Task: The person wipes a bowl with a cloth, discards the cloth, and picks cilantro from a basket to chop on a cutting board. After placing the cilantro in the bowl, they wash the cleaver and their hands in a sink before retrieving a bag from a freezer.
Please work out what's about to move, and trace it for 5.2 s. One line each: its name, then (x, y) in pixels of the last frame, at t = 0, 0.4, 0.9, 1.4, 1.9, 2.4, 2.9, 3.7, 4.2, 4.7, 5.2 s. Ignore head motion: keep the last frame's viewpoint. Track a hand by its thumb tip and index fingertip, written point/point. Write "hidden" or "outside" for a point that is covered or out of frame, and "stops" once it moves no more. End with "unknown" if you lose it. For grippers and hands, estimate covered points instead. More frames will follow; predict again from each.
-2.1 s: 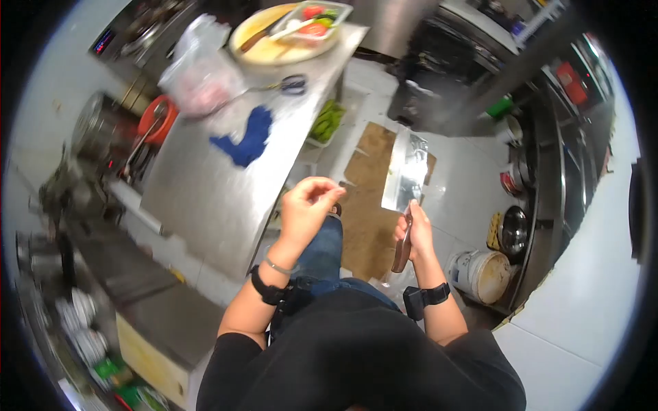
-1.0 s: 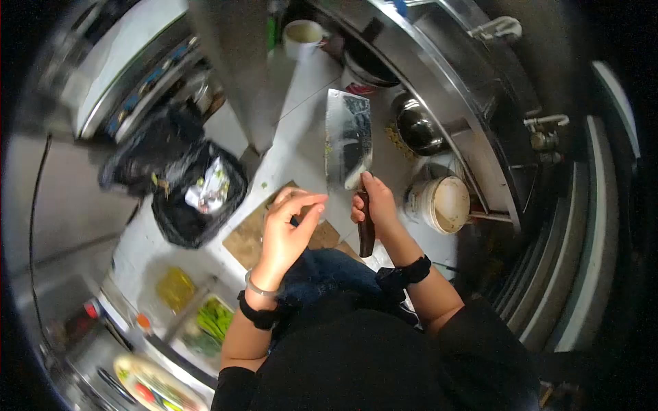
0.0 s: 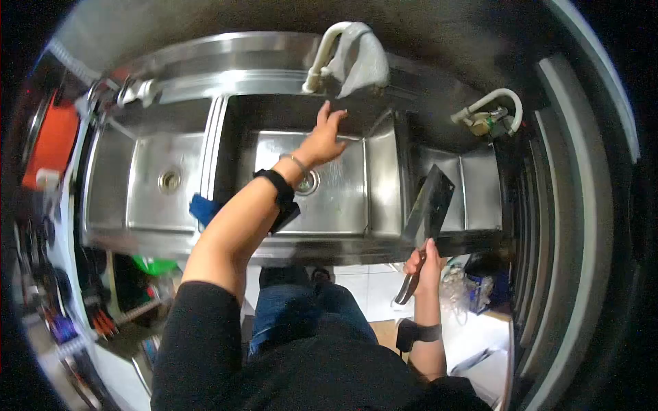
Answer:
cleaver with dark wooden handle: (428, 221) (431, 237) (394, 209) (376, 153) (368, 165) (372, 196) (367, 221) (400, 382) outside outside (469, 405)
left hand: (344, 141)/(342, 113) (354, 105)/(361, 97) (369, 144)/(374, 149) (298, 131)/(302, 134) (330, 91)/(337, 94) (346, 79)/(348, 81) (327, 100)/(336, 109) (417, 247)/(434, 239) outside outside outside
right hand: (433, 239)/(424, 248) (442, 246)/(432, 253) (406, 212)/(399, 220) (374, 157)/(370, 166) (389, 181)/(391, 173) (379, 198)/(380, 205) (377, 246)/(375, 244) (400, 406)/(391, 408) outside unknown

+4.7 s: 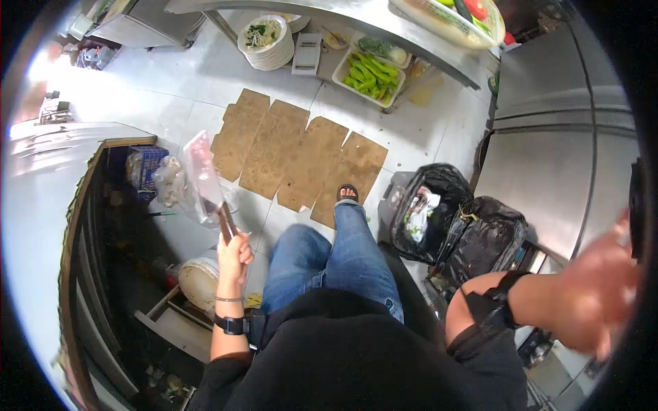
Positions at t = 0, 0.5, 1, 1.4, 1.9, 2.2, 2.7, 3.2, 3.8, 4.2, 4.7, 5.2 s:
cleaver with dark wooden handle: (209, 187) (127, 99) (80, 69) (78, 56) outside outside outside stops
left hand: (242, 234)/(238, 231) (142, 123)/(140, 124) (89, 75)/(87, 77) (82, 63)/(80, 66) (112, 11)/(113, 12) outside outside unknown

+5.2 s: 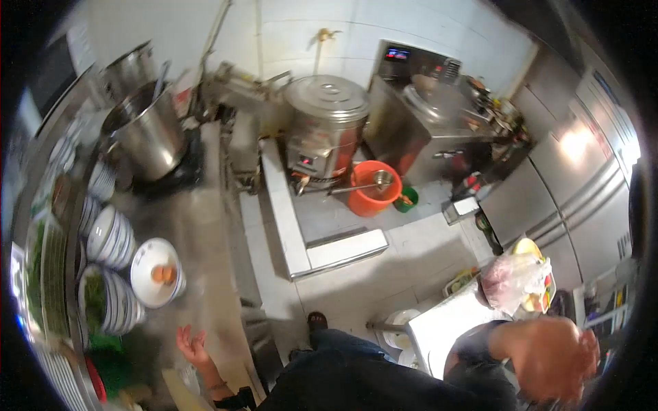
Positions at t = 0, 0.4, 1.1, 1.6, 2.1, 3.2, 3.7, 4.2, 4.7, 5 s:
stainless steel freezer door: (569, 159) (569, 159) (569, 159) (569, 159) (569, 159) hidden (576, 166) (516, 106) (518, 97) (518, 97)
left hand: (194, 336)/(180, 327) (262, 241)/(253, 234) (349, 201)/(349, 194) (487, 181)/(485, 178) (533, 195)/(538, 192) (571, 206)/(572, 204) (554, 195)/(553, 196) (489, 138)/(488, 140) (482, 123)/(478, 123) (488, 133)/(483, 132)
right hand: (560, 381)/(584, 357) (511, 206)/(520, 191) (471, 242)/(481, 242) (527, 225)/(529, 227) (547, 232)/(549, 234) (536, 228)/(535, 232) (552, 231)/(551, 232) (548, 213)/(547, 213) (568, 176)/(570, 174) (585, 158)/(589, 157)

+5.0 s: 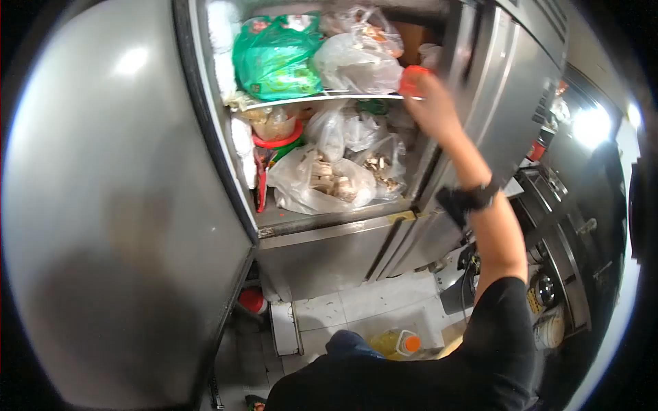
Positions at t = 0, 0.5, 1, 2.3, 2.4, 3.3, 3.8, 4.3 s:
clear plastic bag of meat: (362, 28) (360, 31) (359, 29) (408, 39) (415, 42) (450, 206) (443, 245) (432, 262)
white plastic bag of browned food: (357, 66) (357, 66) (357, 66) (358, 67) (358, 68) (362, 65) (361, 62) (362, 51)
left hand: (190, 378)/(186, 375) (244, 349)/(236, 346) (274, 304)/(272, 299) (374, 83)/(379, 61) (371, 85)/(375, 61) (366, 90)/(358, 76) (302, 47)/(303, 50) (337, 63)/(322, 38)
right hand: (403, 96)/(409, 77) (350, 26)/(367, 5) (369, 19)/(373, 17) outside outside (483, 157)/(490, 150) (469, 229)/(475, 222) (459, 249)/(460, 245)

